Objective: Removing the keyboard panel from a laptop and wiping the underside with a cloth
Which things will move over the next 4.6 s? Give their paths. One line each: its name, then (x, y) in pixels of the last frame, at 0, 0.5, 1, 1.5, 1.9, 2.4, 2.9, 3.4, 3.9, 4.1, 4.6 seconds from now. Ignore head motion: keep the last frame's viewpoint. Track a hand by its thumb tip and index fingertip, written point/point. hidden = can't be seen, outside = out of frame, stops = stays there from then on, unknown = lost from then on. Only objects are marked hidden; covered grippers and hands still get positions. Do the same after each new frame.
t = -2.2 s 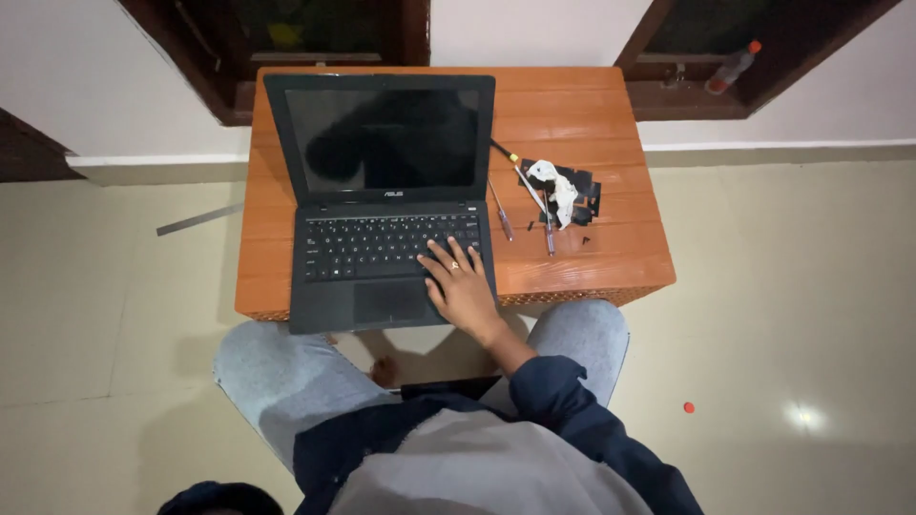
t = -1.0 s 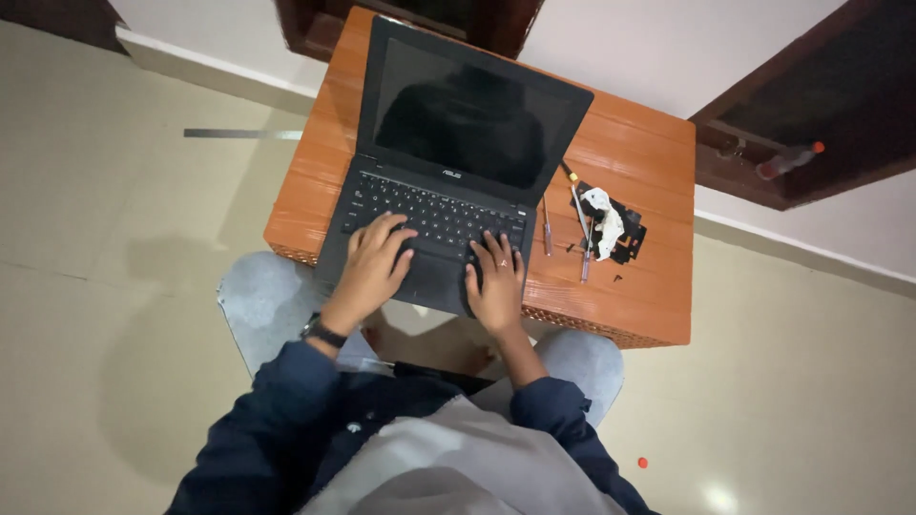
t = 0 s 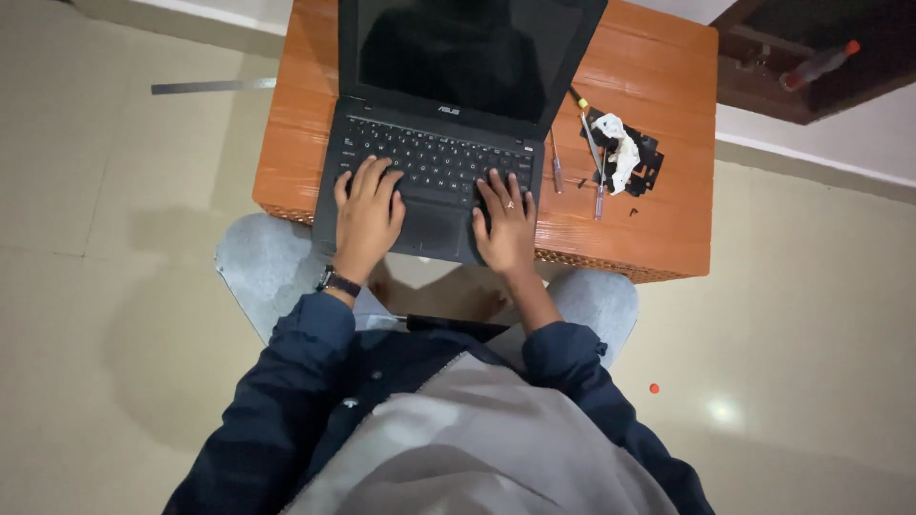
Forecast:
left hand: (397, 191)/(400, 176) (399, 192)/(390, 163) (396, 188)/(386, 154) (357, 162)/(339, 125) (367, 160)/(343, 124) (369, 160)/(348, 133) (371, 160)/(362, 132) (370, 163)/(365, 131) (375, 164)/(383, 134) (379, 168)/(389, 137) (381, 171)/(397, 142)

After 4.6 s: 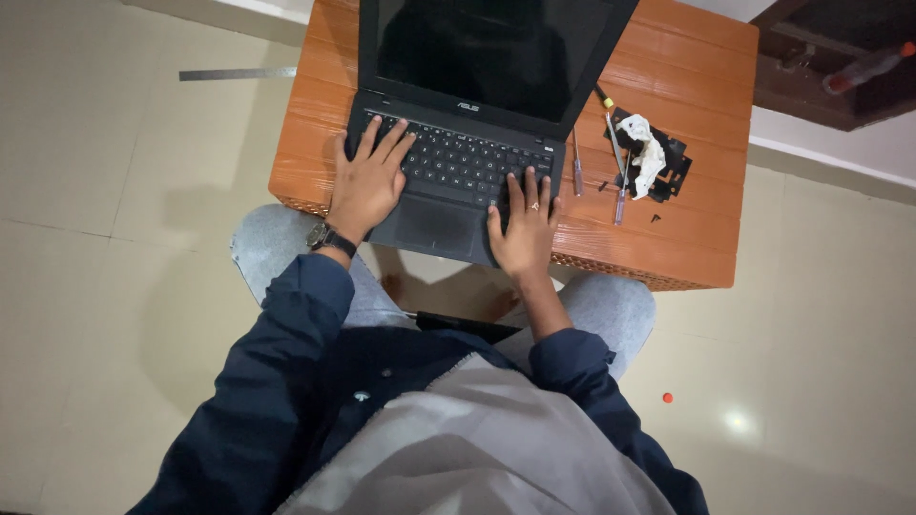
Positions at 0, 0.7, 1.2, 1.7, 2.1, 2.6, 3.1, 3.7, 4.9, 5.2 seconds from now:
left hand: (397, 167)/(414, 138) (399, 162)/(399, 131) (395, 160)/(388, 127) (395, 159)/(385, 124) (395, 160)/(389, 125) (396, 160)/(391, 126) (394, 161)/(390, 123) (395, 162)/(398, 128) (402, 167)/(416, 137) (388, 161)/(386, 125)

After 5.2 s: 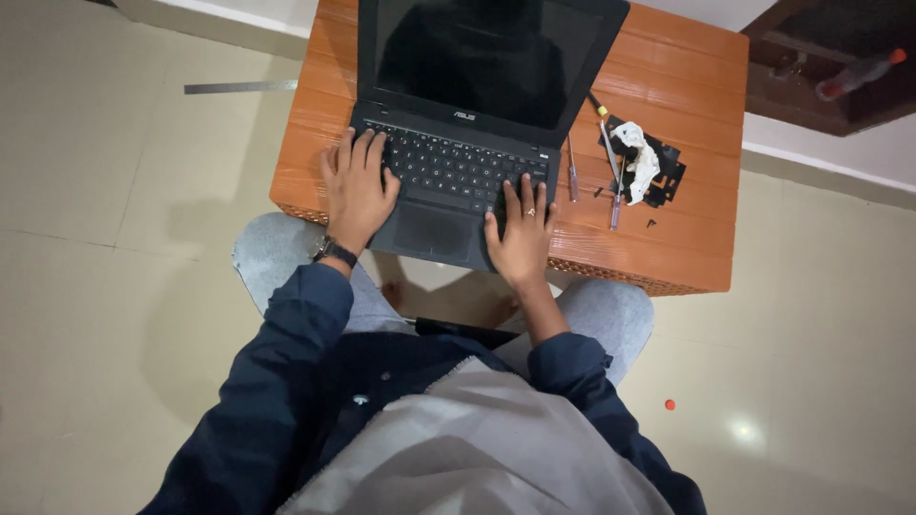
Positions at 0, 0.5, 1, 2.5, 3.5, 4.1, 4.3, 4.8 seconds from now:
left hand: (387, 170)/(384, 135) (386, 175)/(390, 139) (390, 178)/(404, 146) (391, 174)/(392, 137) stops

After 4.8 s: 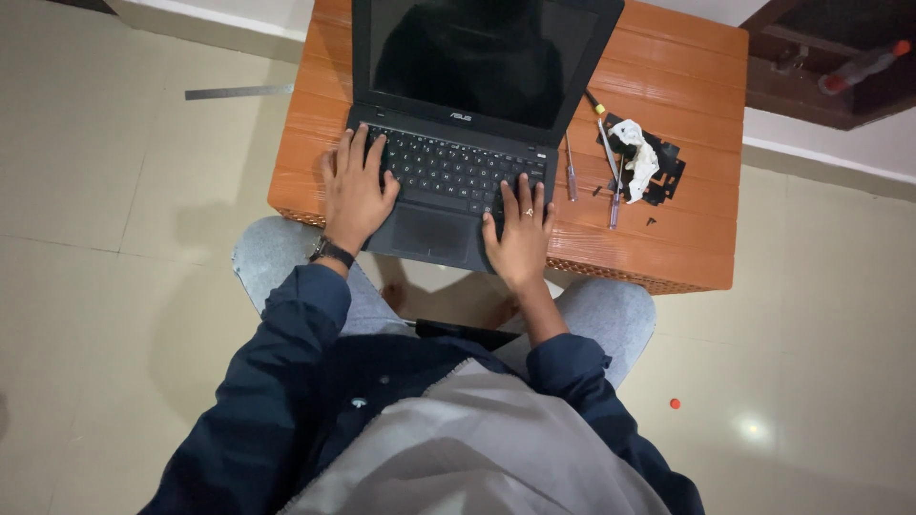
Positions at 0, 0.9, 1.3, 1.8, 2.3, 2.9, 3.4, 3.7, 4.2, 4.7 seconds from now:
left hand: (388, 173)/(384, 139) (389, 174)/(387, 141) (390, 175)/(388, 141) (389, 174)/(387, 141) (382, 174)/(385, 139) (382, 189)/(393, 140) (382, 191)/(397, 139) (391, 193)/(393, 135) (394, 189)/(390, 132) (364, 181)/(374, 130)
right hand: (488, 216)/(504, 184) (488, 216)/(504, 184) (488, 216)/(505, 184) (488, 216)/(504, 184) (488, 216)/(503, 184) (497, 223)/(503, 185) (503, 221)/(503, 185) (506, 219)/(504, 185) (500, 222)/(504, 186) (509, 222)/(504, 186)

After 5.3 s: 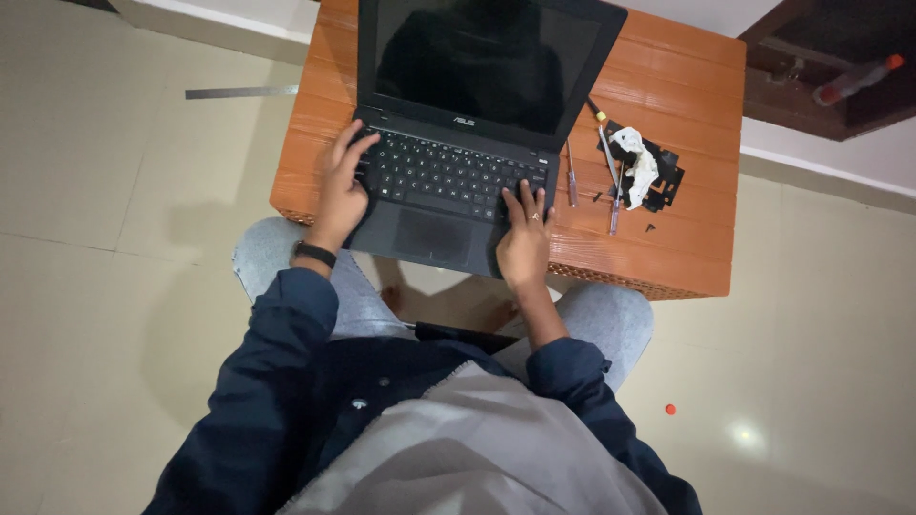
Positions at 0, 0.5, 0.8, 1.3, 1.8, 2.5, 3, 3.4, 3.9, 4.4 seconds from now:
left hand: (350, 186)/(379, 136) (345, 187)/(366, 136) (346, 187)/(363, 133) (358, 175)/(360, 132) (356, 174)/(361, 137) (339, 185)/(346, 151) (375, 254)/(325, 193) stops
right hand: (519, 230)/(506, 192) (523, 229)/(510, 192) (528, 230)/(513, 193) (527, 228)/(518, 194) (520, 227)/(516, 194) (514, 224)/(515, 201) (434, 268)/(433, 219) (411, 263)/(408, 214) stops

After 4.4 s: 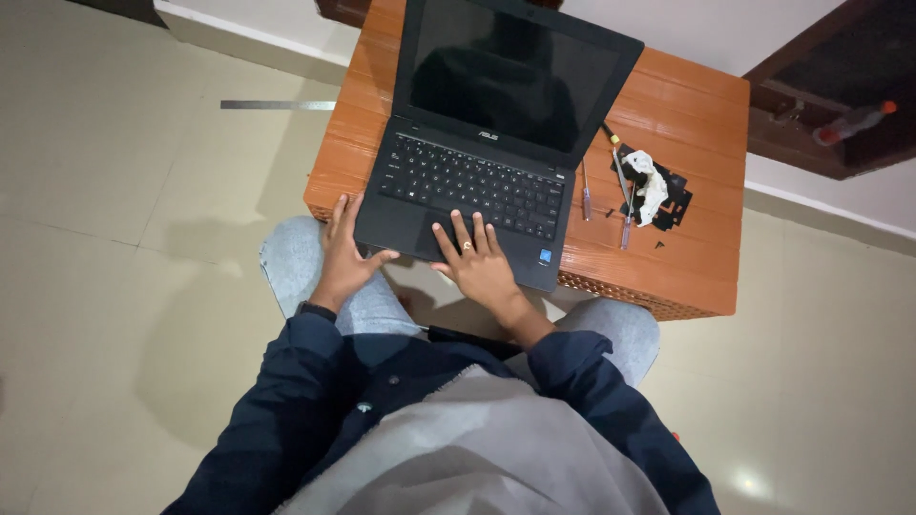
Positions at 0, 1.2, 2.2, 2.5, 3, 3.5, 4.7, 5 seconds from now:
right hand: (430, 268)/(433, 227) (436, 263)/(436, 229) (495, 287)/(539, 243) (502, 288)/(546, 238) (525, 290)/(531, 257) (507, 294)/(535, 249) (451, 274)/(462, 233) (463, 278)/(466, 244)

